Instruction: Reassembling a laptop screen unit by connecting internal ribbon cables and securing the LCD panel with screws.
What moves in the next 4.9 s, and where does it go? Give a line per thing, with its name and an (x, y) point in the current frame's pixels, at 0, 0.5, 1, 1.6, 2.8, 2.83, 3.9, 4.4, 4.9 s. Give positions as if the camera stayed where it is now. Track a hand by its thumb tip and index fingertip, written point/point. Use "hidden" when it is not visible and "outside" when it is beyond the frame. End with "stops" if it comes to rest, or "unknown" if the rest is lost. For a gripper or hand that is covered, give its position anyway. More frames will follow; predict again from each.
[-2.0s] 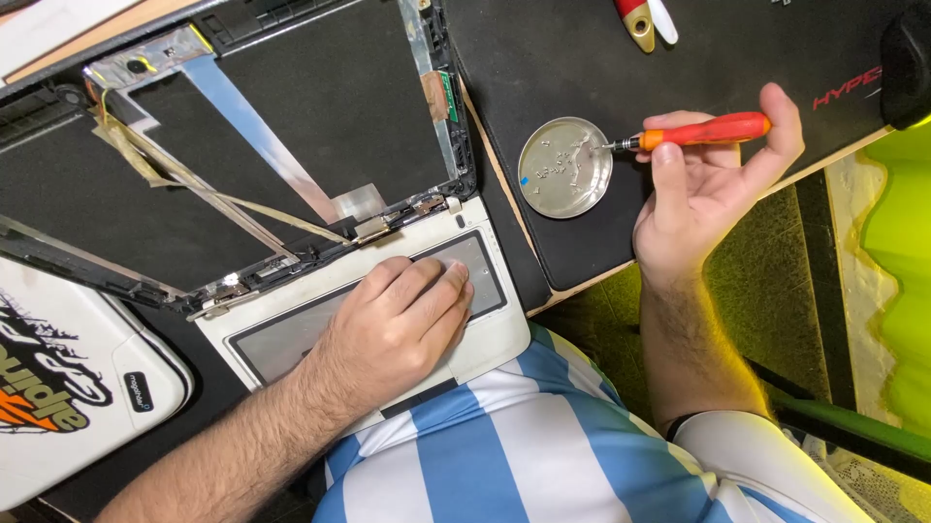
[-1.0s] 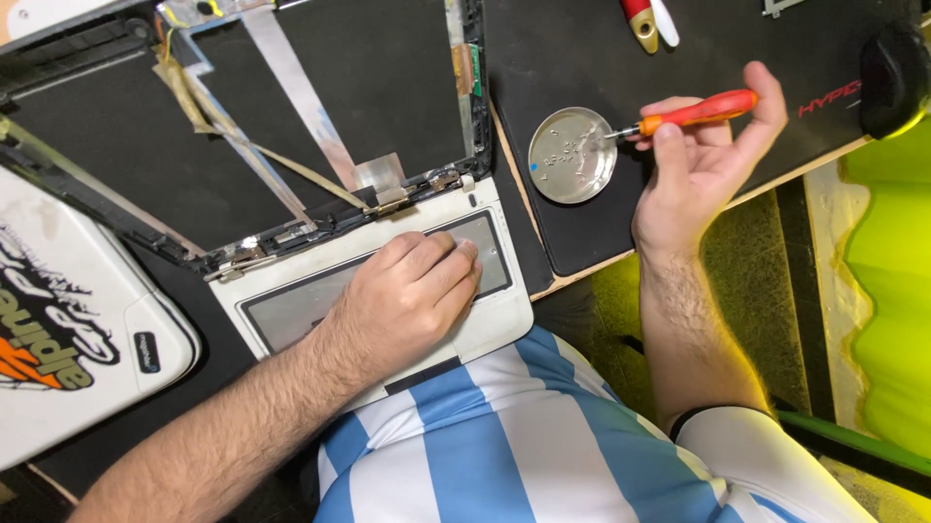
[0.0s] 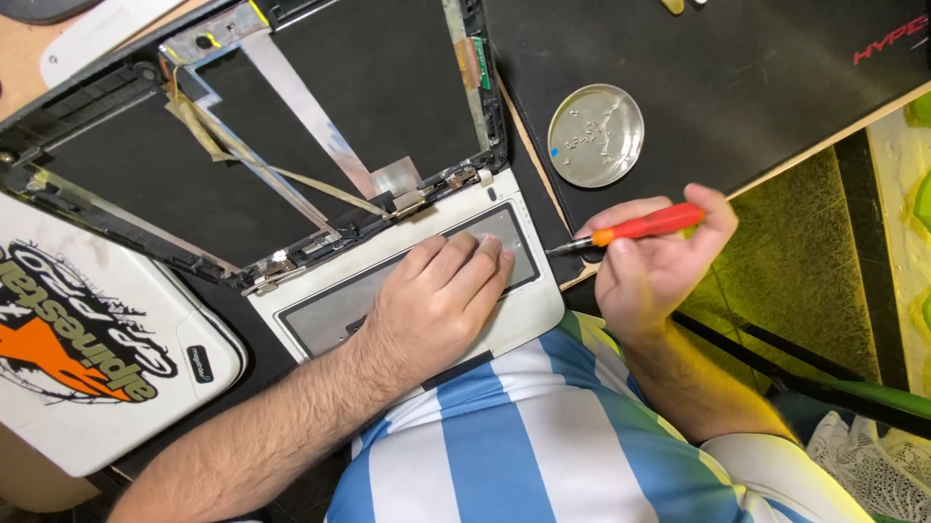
red and orange screwdriver: (633, 228) (595, 234) (593, 232) (592, 236) (634, 206) (634, 207) (605, 219) (598, 214) (606, 223)
left hand: (503, 260)/(503, 258) (510, 266)/(504, 258) (511, 265)/(503, 257) (512, 264)/(509, 251) (486, 275)/(492, 296) (485, 275)/(492, 295) (514, 260)/(513, 237) (518, 258)/(518, 231) (510, 289)/(519, 247)
right hand: (618, 236)/(681, 194) (570, 239)/(640, 212) (570, 240)/(638, 215) (569, 241)/(637, 221) (626, 214)/(691, 176) (625, 215)/(690, 178) (594, 233)/(666, 185) (585, 232)/(656, 183) (595, 232)/(679, 187)

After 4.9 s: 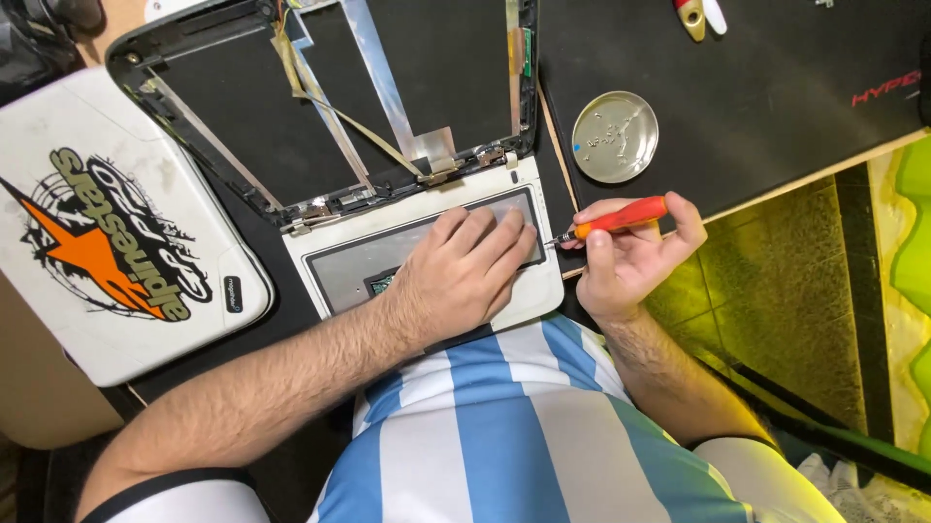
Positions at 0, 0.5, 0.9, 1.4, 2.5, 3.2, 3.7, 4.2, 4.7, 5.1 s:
red and orange screwdriver: (611, 221) (605, 220) (586, 223) (578, 226) (542, 229) (545, 230) (549, 229) (547, 234) (553, 235) (561, 228)
left hand: (519, 265)/(532, 231) (518, 262)/(524, 236) (512, 253)/(516, 235) (511, 250)/(516, 232) (506, 251)/(506, 240) (508, 252)/(508, 242) stops
right hand: (601, 228)/(679, 194) (588, 225)/(669, 203) (566, 230)/(636, 213) (562, 231)/(632, 221) (534, 230)/(563, 228) (534, 233)/(566, 226) (539, 236)/(576, 221) (534, 238)/(565, 230) (542, 229)/(580, 230) (546, 227)/(596, 223)

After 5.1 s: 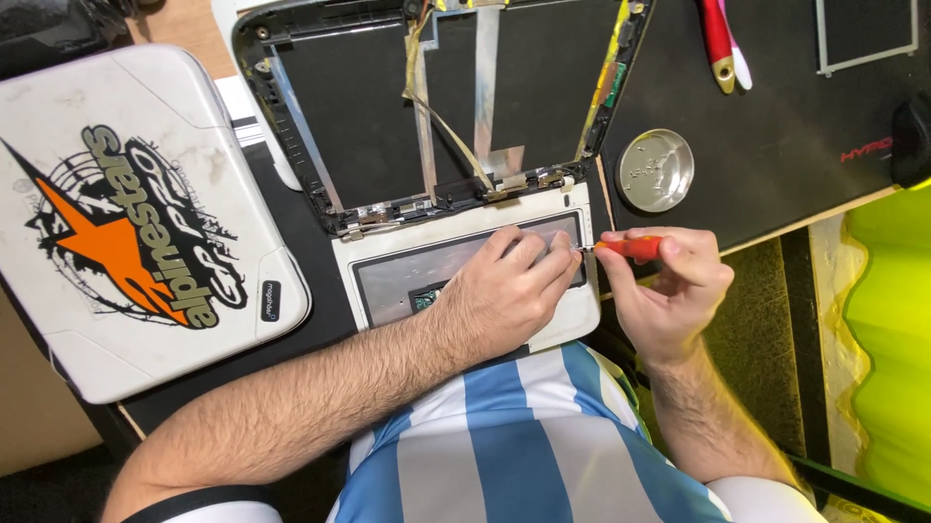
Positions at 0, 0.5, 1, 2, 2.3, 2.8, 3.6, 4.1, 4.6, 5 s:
red and orange screwdriver: (626, 247) (619, 250) (617, 252) (617, 261) (622, 250) (725, 139) stops
LCD panel: (867, 26) (867, 26) (867, 26) (867, 26) (867, 26) (867, 26) (867, 26) outside outside (897, 63)
left hand: (568, 275)/(566, 259) (567, 274)/(564, 262) (569, 273)/(564, 264) (565, 273)/(564, 264) (568, 277)/(567, 264) (568, 286)/(583, 251) (518, 298)/(511, 312) (608, 288)/(599, 296) (608, 294)/(599, 304) (585, 253)/(590, 237)
right hand: (604, 247)/(666, 243) (596, 245)/(654, 238) (597, 249)/(651, 242) (594, 255)/(645, 257) (601, 248)/(660, 245) (729, 159)/(739, 118) (832, 86)/(896, 35) (829, 31)/outside (826, 58)/outside (819, 220)/outside

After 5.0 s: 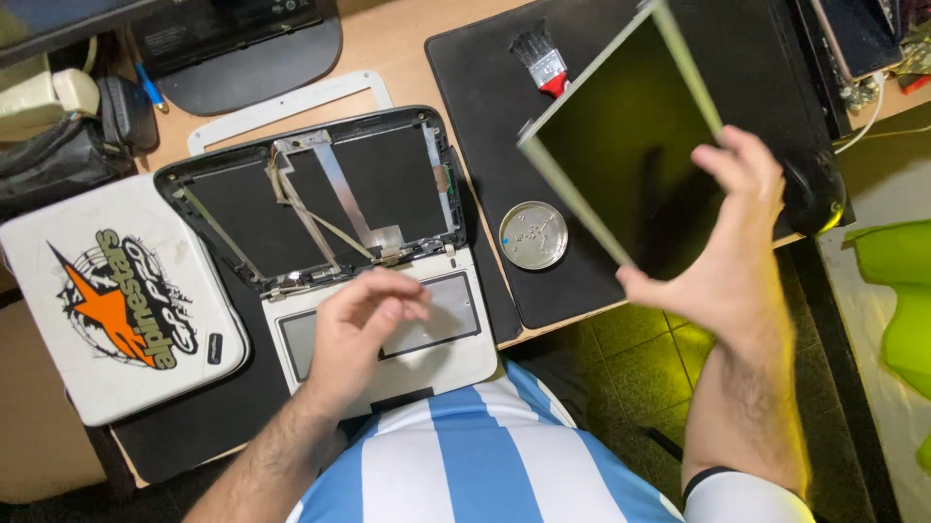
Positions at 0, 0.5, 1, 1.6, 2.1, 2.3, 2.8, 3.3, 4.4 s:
LCD panel: (633, 145) (411, 328) (378, 359) (384, 338) (381, 335) (380, 331) (375, 331) (381, 332) (414, 415)
white laptop with open black lid: (361, 266) (361, 266) (361, 266) (361, 266) (361, 266) (361, 266) (361, 266) (363, 258) (390, 337)
left hand: (404, 301)/(419, 289) (305, 348)/(318, 322) (259, 398)/(272, 402) (296, 373)/(305, 376) (291, 366)/(302, 362) (289, 364)/(302, 356) (278, 354)/(269, 336) (289, 328)/(246, 274) (304, 424)/(272, 352)
right hand: (626, 268)/(703, 150) (507, 329)/(545, 213) (489, 330)/(487, 333) (479, 312)/(464, 312) (482, 310)/(460, 310) (474, 326)/(454, 312) (467, 322)/(473, 291) (468, 301)/(484, 259) (507, 354)/(503, 296)

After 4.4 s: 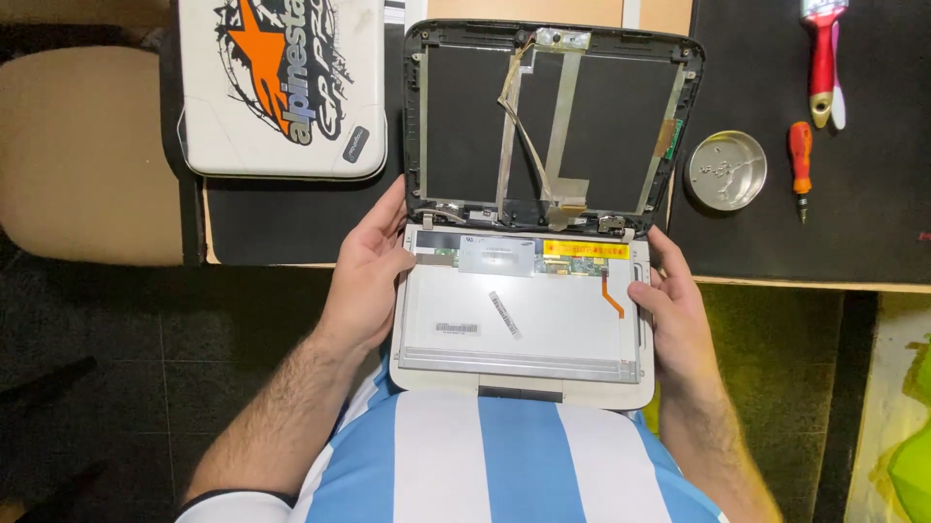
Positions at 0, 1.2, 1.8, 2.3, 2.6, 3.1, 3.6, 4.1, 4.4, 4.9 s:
red and orange screwdriver: (800, 167) (800, 167) (800, 167) (800, 167) (800, 167) (800, 167) (800, 167) (849, 149) (750, 257) (668, 284)
white laptop with open black lid: (529, 215) (515, 219) (516, 221) (517, 218) (518, 219) (518, 216) (521, 214) (514, 214) stops
left hand: (414, 264)/(409, 176) (395, 252)/(379, 157) (394, 210)/(399, 160) (387, 189)/(407, 162) (385, 187)/(401, 158) (390, 186)/(401, 156) (395, 190)/(397, 157) (394, 192)/(392, 162) (383, 203)/(365, 179) (395, 260)/(394, 240)
right hand: (635, 286)/(647, 229) (637, 231)/(657, 177) (627, 226)/(655, 192) (645, 214)/(630, 214) (645, 210)/(626, 214) (624, 214)/(649, 184) (744, 190)/(740, 189) (846, 166)/(846, 157) (706, 256)/(713, 249) (616, 278)/(649, 294)

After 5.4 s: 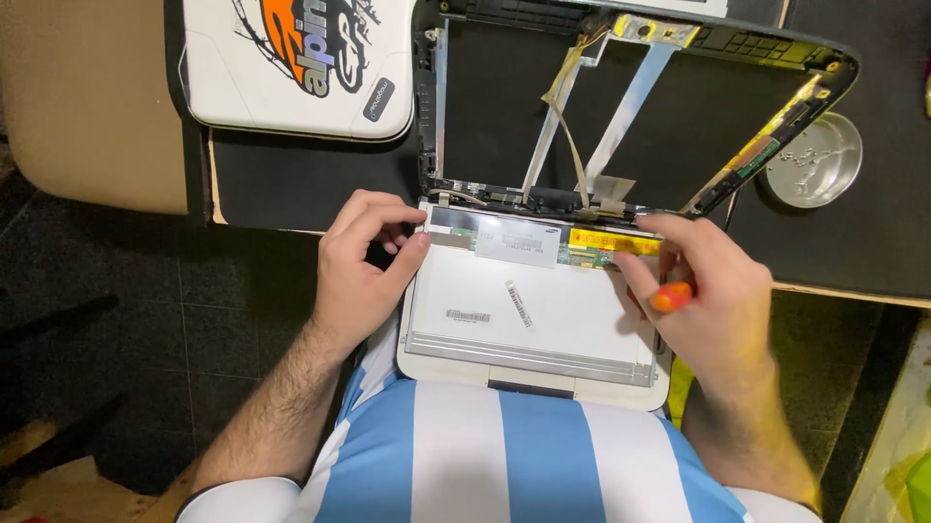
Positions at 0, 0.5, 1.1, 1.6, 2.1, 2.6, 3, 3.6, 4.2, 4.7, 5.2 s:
red and orange screwdriver: (671, 296) (644, 253) (643, 265) (721, 326) (750, 333) (752, 324) (745, 327) (722, 307) (623, 238) (638, 257) (631, 263)
LCD panel: (534, 295) (531, 297) (532, 298) (533, 293) (544, 290) (545, 279) (542, 267) stops
taped display ribbon cable: (573, 150) (557, 135) (563, 151) (571, 147) (571, 147) (571, 147) (571, 147) (571, 147) (558, 131) (555, 137) (578, 164)
left hand: (421, 232)/(424, 219) (421, 232)/(423, 215) (449, 229)/(453, 190) (412, 243)/(420, 223) (418, 260)/(427, 228) (418, 253)/(426, 216) (414, 242)/(421, 203) (417, 243)/(417, 193) (420, 239)/(420, 195) (422, 236)/(421, 198) (512, 245)/(504, 238)
right hand: (620, 255)/(642, 225) (618, 202)/(620, 191) (606, 230)/(612, 201) (680, 293)/(685, 260) (694, 289)/(716, 275) (696, 289)/(711, 286) (692, 287)/(704, 288) (683, 260)/(703, 243) (626, 177)/(619, 182) (619, 188)/(628, 201) (602, 226)/(603, 214)

